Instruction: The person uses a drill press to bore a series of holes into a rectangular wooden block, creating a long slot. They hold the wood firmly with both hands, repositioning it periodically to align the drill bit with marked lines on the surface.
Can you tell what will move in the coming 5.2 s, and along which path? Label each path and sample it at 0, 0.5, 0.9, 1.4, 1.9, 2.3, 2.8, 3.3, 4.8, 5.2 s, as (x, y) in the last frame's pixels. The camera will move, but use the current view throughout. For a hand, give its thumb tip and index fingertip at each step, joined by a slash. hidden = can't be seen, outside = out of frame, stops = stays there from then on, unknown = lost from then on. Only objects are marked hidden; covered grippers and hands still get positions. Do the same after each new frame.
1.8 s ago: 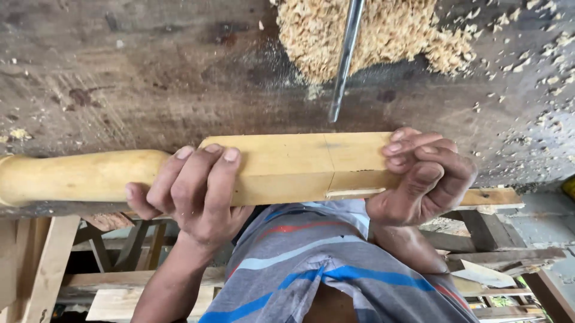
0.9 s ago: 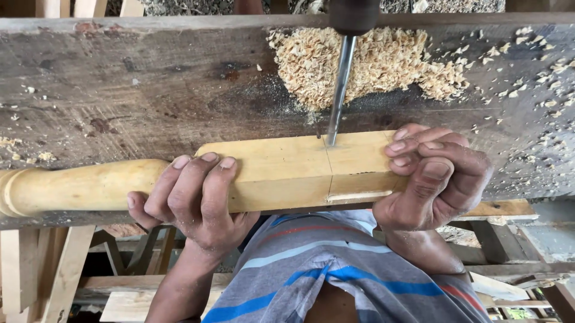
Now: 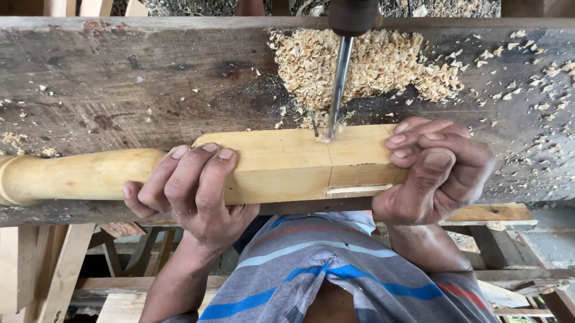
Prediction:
turned wooden table leg: (255, 166) (254, 161) (253, 157) (282, 162) (279, 166) (277, 162) (275, 160) (274, 153) (288, 141) (290, 143)
left hand: (229, 178)/(227, 159) (227, 174)/(224, 149) (239, 177)/(219, 138) (256, 142)/(262, 141) (256, 146)/(260, 154) (252, 142)/(258, 148) (250, 137)/(255, 140) (246, 133)/(253, 129) (262, 125)/(264, 123) (266, 119)/(272, 124)
right hand: (444, 154)/(432, 145) (457, 145)/(441, 138) (456, 144)/(447, 139) (433, 165)/(421, 157) (442, 170)/(406, 172) (447, 162)/(410, 164) (449, 158)/(413, 158) (452, 152)/(416, 154) (465, 136)/(436, 127) (444, 147)/(422, 151)

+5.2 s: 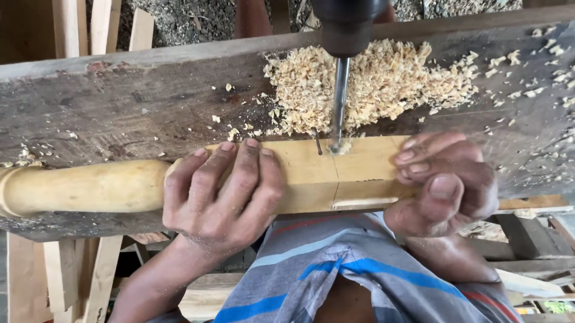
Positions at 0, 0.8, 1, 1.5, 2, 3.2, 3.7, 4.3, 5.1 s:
turned wooden table leg: (287, 176) (280, 176) (280, 176) (271, 210) (247, 198) (239, 191) (238, 186) (229, 184) (231, 190)
left hand: (262, 155)/(268, 157) (254, 144)/(256, 153) (251, 148)/(259, 155) (249, 194)/(256, 187) (226, 185)/(230, 183) (214, 183)/(220, 171) (211, 182)/(218, 168) (200, 183)/(211, 162) (208, 172)/(213, 166)
right hand: (445, 176)/(425, 175) (455, 154)/(434, 157) (446, 164)/(426, 164) (440, 193)/(442, 195) (413, 198)/(405, 195) (407, 196)/(396, 186) (405, 191)/(394, 184) (408, 185)/(400, 176) (395, 194)/(390, 183)

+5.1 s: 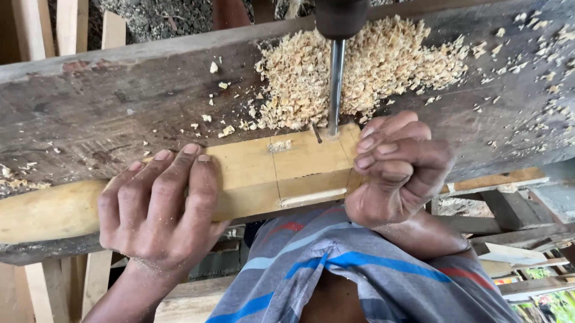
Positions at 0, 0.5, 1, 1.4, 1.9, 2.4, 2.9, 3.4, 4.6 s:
turned wooden table leg: (229, 181) (247, 180) (246, 176) (234, 162) (234, 173) (191, 165) (193, 147) (169, 143) (185, 143)
left hand: (202, 166)/(206, 160) (220, 164)/(225, 168) (217, 157)/(224, 158) (203, 153)/(211, 153) (206, 158)/(212, 160) (278, 146)/(277, 144) (280, 139)/(279, 130) (266, 130)/(266, 119) (278, 133)/(276, 126)
right hand: (399, 169)/(391, 160) (417, 160)/(403, 159) (420, 158)/(405, 154) (421, 120)/(417, 129) (413, 155)/(400, 149) (453, 179)/(410, 156) (414, 139)/(414, 141) (393, 128)/(419, 121) (480, 153)/(427, 120)

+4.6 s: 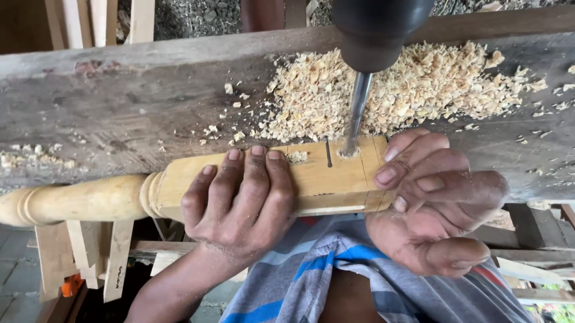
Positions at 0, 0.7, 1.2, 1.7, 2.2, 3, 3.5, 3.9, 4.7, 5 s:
turned wooden table leg: (175, 188) (156, 206) (215, 243) (229, 261) (235, 260) (273, 247) (258, 213) (256, 211) (251, 212) (251, 212)
left hand: (278, 168)/(277, 160) (262, 163)/(261, 163) (295, 234)/(298, 227) (310, 247)/(297, 254) (299, 239)/(298, 254) (279, 229)/(251, 218) (237, 228)/(246, 192) (239, 224)/(244, 189) (221, 221)/(240, 191) (213, 218)/(238, 188)
right hand: (481, 258)/(433, 197) (393, 209)/(429, 193) (349, 260)/(396, 203) (351, 262)/(367, 242) (352, 262)/(371, 237) (405, 268)/(400, 249) (408, 235)/(407, 220) (409, 226)/(409, 214) (406, 228)/(407, 215) (410, 230)/(410, 214)

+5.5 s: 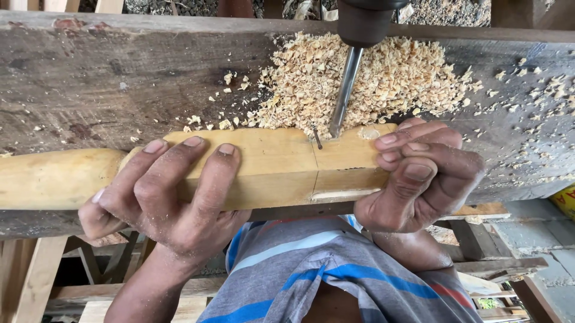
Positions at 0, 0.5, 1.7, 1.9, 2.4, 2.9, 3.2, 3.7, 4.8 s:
turned wooden table leg: (253, 168) (249, 176) (284, 163) (282, 167) (276, 161) (274, 164) (277, 163) (278, 162) (288, 194)
left hand: (207, 179)/(230, 153) (216, 166)/(226, 149) (248, 135)/(252, 141) (257, 137)/(264, 141) (255, 142)/(253, 147) (255, 139)/(250, 146) (252, 134)/(253, 140) (255, 128)/(254, 139) (264, 182)/(265, 161)
right hand: (422, 161)/(415, 157) (418, 159)/(415, 156) (465, 149)/(443, 147) (453, 154)/(434, 149) (429, 157)/(417, 157) (429, 156)/(417, 157) (437, 147)/(430, 148) (432, 148)/(426, 153) (465, 170)/(461, 145)

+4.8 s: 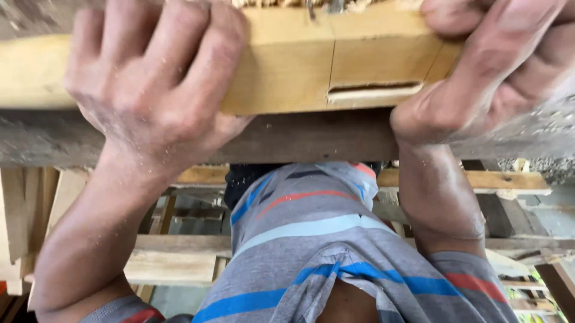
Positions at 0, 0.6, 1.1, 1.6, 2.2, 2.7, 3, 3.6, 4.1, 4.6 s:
turned wooden table leg: (261, 65) (248, 23) (252, 33) (249, 32) (256, 131) (268, 177) (278, 229) (259, 220) (220, 152) (232, 44)
left hand: (225, 38)/(228, 13) (185, 0)/outside (195, 3)/outside (187, 27)/outside (231, 118)/(239, 118) (257, 169)/(253, 144) (301, 220)/(263, 196) (298, 197)/(233, 168) (303, 167)/(246, 104) (216, 49)/(213, 46)
right hand: (520, 16)/outside outside outside outside/(445, 6) (410, 159)/(434, 128) (426, 221)/(420, 153) (422, 261)/(422, 202) (438, 270)/(427, 222) (483, 177)/(433, 154) (480, 61)/(438, 51)

